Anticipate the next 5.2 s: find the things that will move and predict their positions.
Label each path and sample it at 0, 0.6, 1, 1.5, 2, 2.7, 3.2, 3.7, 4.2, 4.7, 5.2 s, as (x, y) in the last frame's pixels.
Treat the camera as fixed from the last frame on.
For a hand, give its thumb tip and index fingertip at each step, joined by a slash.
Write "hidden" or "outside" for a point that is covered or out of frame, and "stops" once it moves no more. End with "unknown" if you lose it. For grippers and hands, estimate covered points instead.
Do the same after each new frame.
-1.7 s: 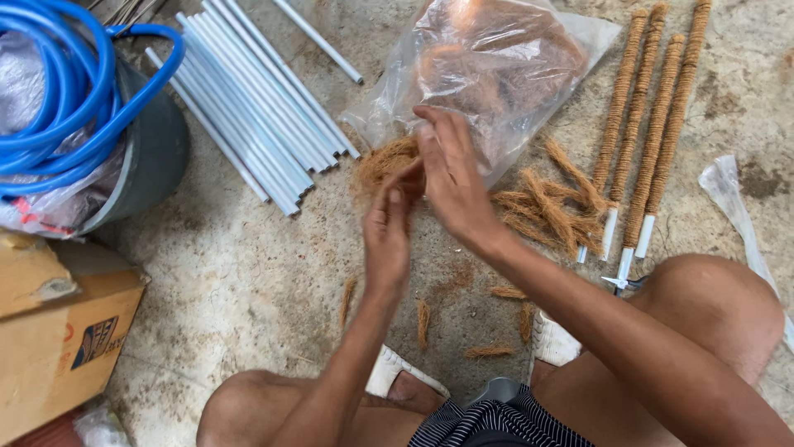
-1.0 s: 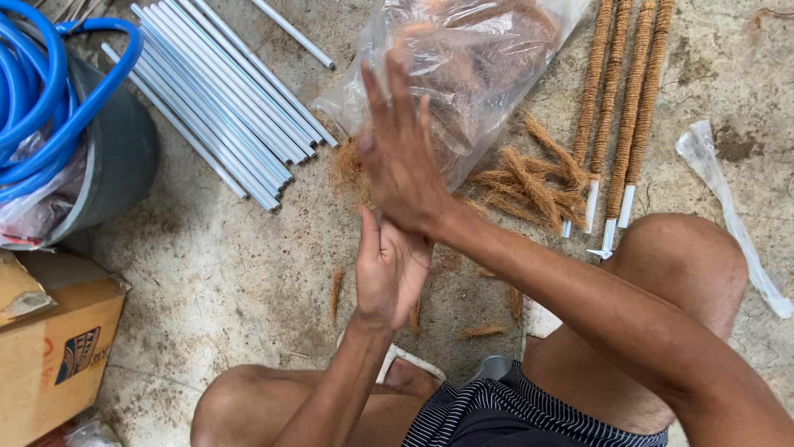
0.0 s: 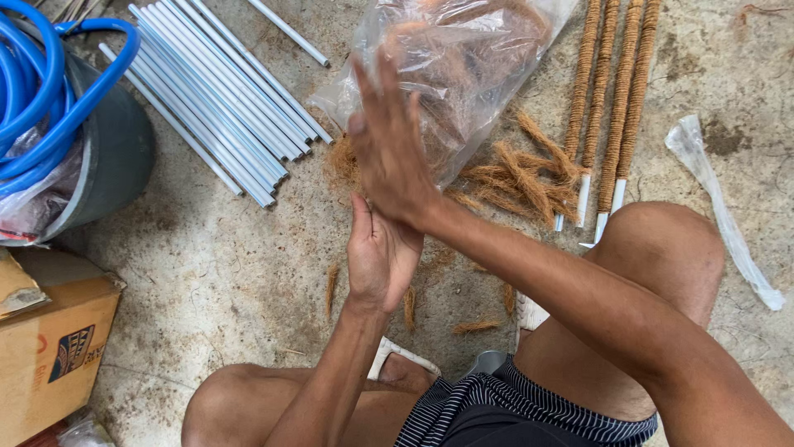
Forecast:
white PVC pipe: (288, 31) (288, 31) (288, 31) (288, 31) (288, 31) (288, 31) (288, 31) (285, 45) (214, 22) (98, 348) (157, 331)
rolled coconut fiber bundle: (382, 203) (384, 209) (366, 194) (521, 237) stops
left hand: (355, 200)/(379, 167) (355, 193)/(373, 177) (288, 176)/(306, 171) (308, 178)/(372, 142) (349, 208)/(395, 185) (347, 234)/(328, 206) (465, 333)/(436, 290) (457, 337)/(443, 309) (473, 344)/(460, 323) (393, 373)/(391, 359) (287, 241)/(278, 204)
right hand: (339, 154)/(344, 87) (357, 125)/(351, 86) (365, 213)/(366, 199) (333, 192)/(326, 153) (351, 166)/(358, 114) (426, 83)/(423, 84) (402, 163)/(409, 169) (354, 67)/(351, 53) outside (246, 242)/(254, 230) (356, 235)/(356, 230)

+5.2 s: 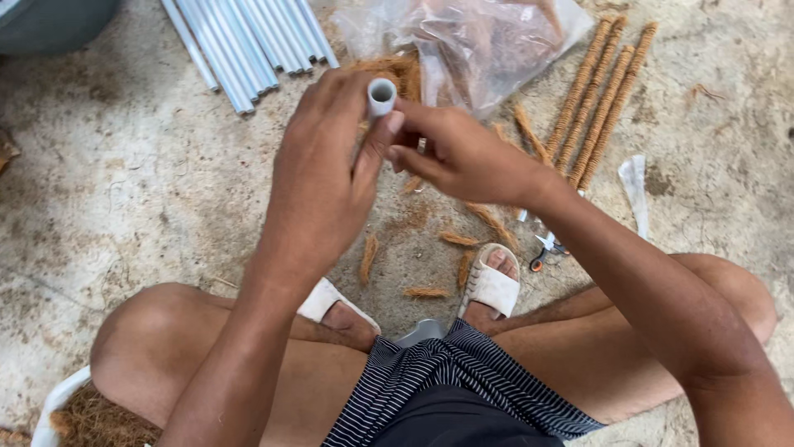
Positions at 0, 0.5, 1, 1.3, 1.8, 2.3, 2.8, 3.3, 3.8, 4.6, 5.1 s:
white PVC pipe: (382, 106) (366, 102) (376, 102) (392, 115) (445, 155) (460, 154) (499, 110) (486, 151) (503, 127) (469, 117) (453, 125)
rolled coconut fiber bundle: (493, 223) (493, 223) (476, 186) (490, 151) (511, 149) (520, 142) (486, 205) (498, 167) (510, 126) (488, 108) (468, 111)
left hand: (401, 115)/(388, 79) (389, 91)/(381, 92) (399, 96)/(404, 95) (440, 116)/(429, 87) (502, 184)/(490, 137) (502, 161)/(491, 151) (460, 90)/(513, 86) (511, 156)/(505, 141) (501, 146)/(499, 107) (467, 132)/(475, 98) (476, 115)/(472, 62)
right hand: (401, 158)/(398, 155) (486, 223)/(502, 214) (497, 201)/(498, 196) (525, 168)/(526, 168) (531, 167)/(518, 157) (517, 168)/(520, 102) (532, 192)/(517, 170) (522, 148)/(500, 123) (528, 117)/(503, 99) (462, 126)/(454, 115) (439, 132)/(431, 125)

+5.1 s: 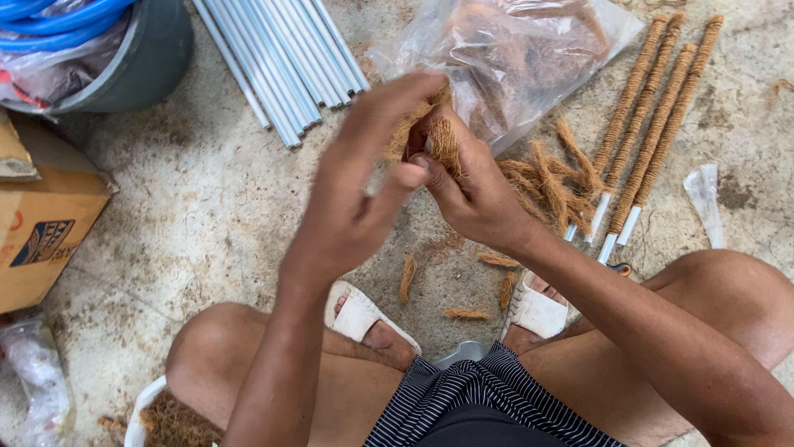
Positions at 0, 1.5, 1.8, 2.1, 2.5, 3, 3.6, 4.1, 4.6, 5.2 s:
white PVC pipe: (432, 155) (385, 172) (378, 167) (380, 172) (419, 161) (427, 160) (432, 152) (410, 186) (405, 184) (440, 173)
rolled coconut fiber bundle: (442, 143) (368, 144) (348, 141) (362, 139) (424, 148) (437, 153) hidden hidden hidden hidden
rolled coconut fiber bundle: (548, 183) (548, 183) (556, 154) (567, 133) (431, 81) (342, 186) (332, 167) (297, 206) (226, 235) (184, 255)
left hand: (421, 153)/(425, 102) (379, 169)/(384, 137) (383, 147)/(382, 150) (395, 142)/(389, 145) (442, 160)/(436, 134) (411, 183)/(427, 194) (411, 128)/(456, 154) (446, 154)/(466, 131) (443, 167)/(445, 139) (444, 170)/(464, 117)
right hand: (417, 162)/(414, 155) (549, 197)/(566, 196) (562, 195)/(581, 185) (569, 162)/(571, 168) (544, 100)/(524, 97) (449, 147)/(419, 127) (458, 138)/(433, 86) (425, 141)/(428, 103) (435, 147)/(426, 121) (443, 156)/(431, 138)

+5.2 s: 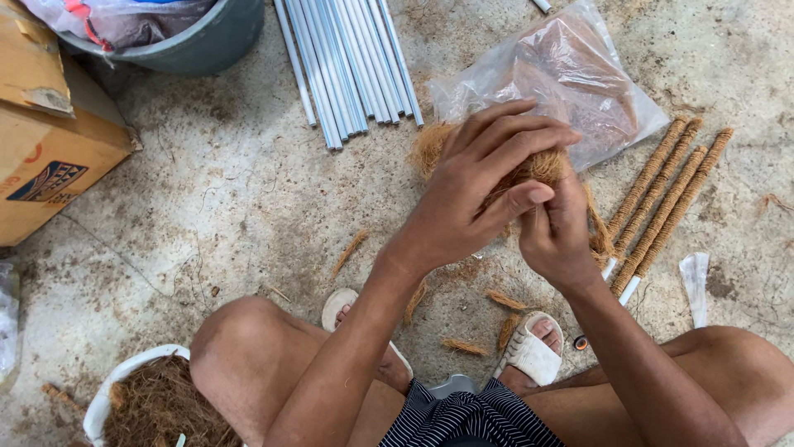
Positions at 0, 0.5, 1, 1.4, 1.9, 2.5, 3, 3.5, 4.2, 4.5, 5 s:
white PVC pipe: (521, 192) (519, 187) (485, 177) (483, 184) (480, 199) (491, 191) (511, 185) (496, 167) (533, 170) (517, 174) (445, 152)
rolled coconut fiber bundle: hidden hidden hidden hidden hidden hidden hidden (549, 143) (568, 169) (606, 153) (607, 170)
rolled coconut fiber bundle: (533, 169) (537, 164) (495, 154) (509, 158) (533, 154) (537, 159) (557, 144) (632, 89) (623, 103) (678, 100) (726, 161)
left hand: (540, 189)/(562, 148) (542, 179)/(558, 144) (508, 167)/(506, 128) (524, 168)/(510, 135) (539, 178)/(525, 142) (543, 185)/(535, 137) (539, 193)/(500, 110) (512, 188)/(484, 116) (535, 193)/(521, 119) (512, 203)/(519, 147) (476, 160)/(482, 148)
right hand: (521, 179)/(513, 162) (521, 185)/(506, 177) (485, 224)/(483, 189) (528, 192)/(548, 179) (530, 175)/(550, 165) (536, 175)/(568, 148) (582, 161)/(587, 137) (689, 140)/(683, 125) (661, 167)/(645, 142) (705, 160)/(685, 135) (757, 164)/(751, 156)

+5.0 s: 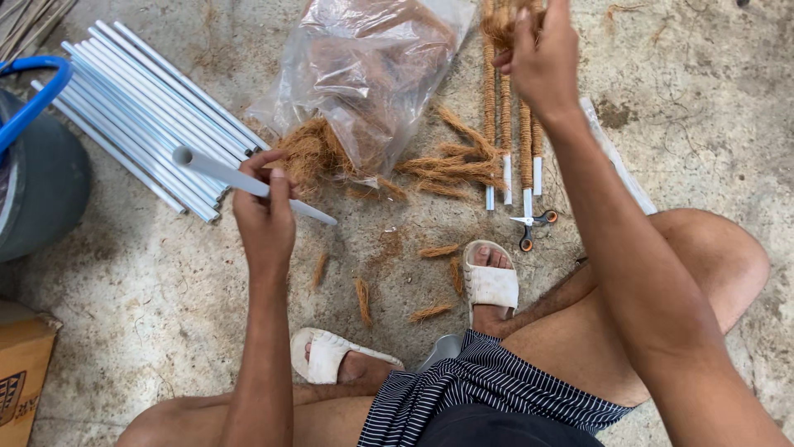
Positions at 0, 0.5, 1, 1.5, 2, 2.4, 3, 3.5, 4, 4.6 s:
white PVC pipe: (252, 185) (272, 198) (268, 202) (304, 203) (292, 198) (285, 189) (285, 201) (288, 185) (248, 210) (250, 200)
rolled coconut fiber bundle: (396, 112) (415, 123) (431, 132) stops
rolled coconut fiber bundle: (509, 22) (480, 29) outside (237, 229) (260, 202) (245, 185) (267, 167) (281, 147) (181, 210) (190, 192)
rolled coconut fiber bundle: (466, 132) (466, 132) (466, 132) (466, 132) (466, 132) (466, 132) (466, 132) (466, 132) (474, 118) (482, 106)
left hand: (286, 172)/(286, 158) (287, 175)/(287, 160) (291, 186)/(298, 168) (310, 210)/(312, 170) (237, 199)/(271, 163) (249, 189)/(295, 177) (236, 200)/(241, 170) (281, 170)/(288, 152) (197, 196)/(215, 201) (214, 179)/(229, 190)
right hand: (527, 10)/(523, 5) outside/(495, 2) (422, 16)/(410, 5) (282, 193)/(251, 185) (280, 179)/(248, 173) (266, 189)/(235, 158) (250, 183)/(252, 167) (276, 188)/(270, 205) (433, 114)/(425, 115) (495, 120)/(501, 119)

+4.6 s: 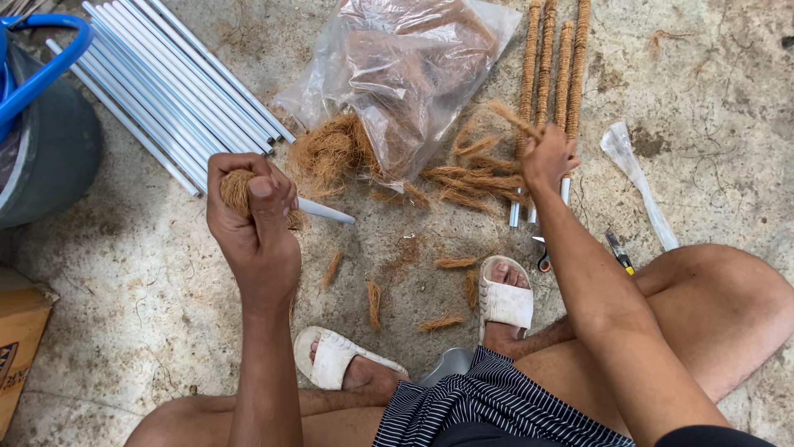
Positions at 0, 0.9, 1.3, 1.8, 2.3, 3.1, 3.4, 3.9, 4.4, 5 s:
white PVC pipe: (295, 202) (298, 228) (292, 210) (302, 213) (312, 206) (306, 211) (310, 206) (310, 210) (315, 205) (307, 241)
rolled coconut fiber bundle: (238, 190) (293, 202) (299, 205) (309, 203) (319, 196) (313, 204) (319, 200) (321, 204) (332, 203) (307, 218)
rolled coconut fiber bundle: (516, 120) (242, 192) (234, 203) (261, 202) (276, 196) (268, 197) (274, 199) (282, 202) (291, 208) (277, 228)
left hand: (265, 180)/(274, 190) (269, 231)/(286, 144) (250, 199)/(313, 152) (266, 180)/(311, 157) (274, 174)/(298, 133) (270, 177)/(325, 156) (277, 172)/(330, 158) (277, 177)/(334, 160) (284, 179)/(312, 141) (230, 195)/(245, 122)
right hand: (528, 136)/(533, 136) (345, 159)/(307, 144) (347, 198)/(299, 187) (323, 217)/(318, 201) (323, 215)/(331, 210) (325, 209)/(331, 207) (320, 213)/(328, 214) (331, 203)/(336, 206) (322, 194)/(293, 187) (314, 199)/(282, 194)

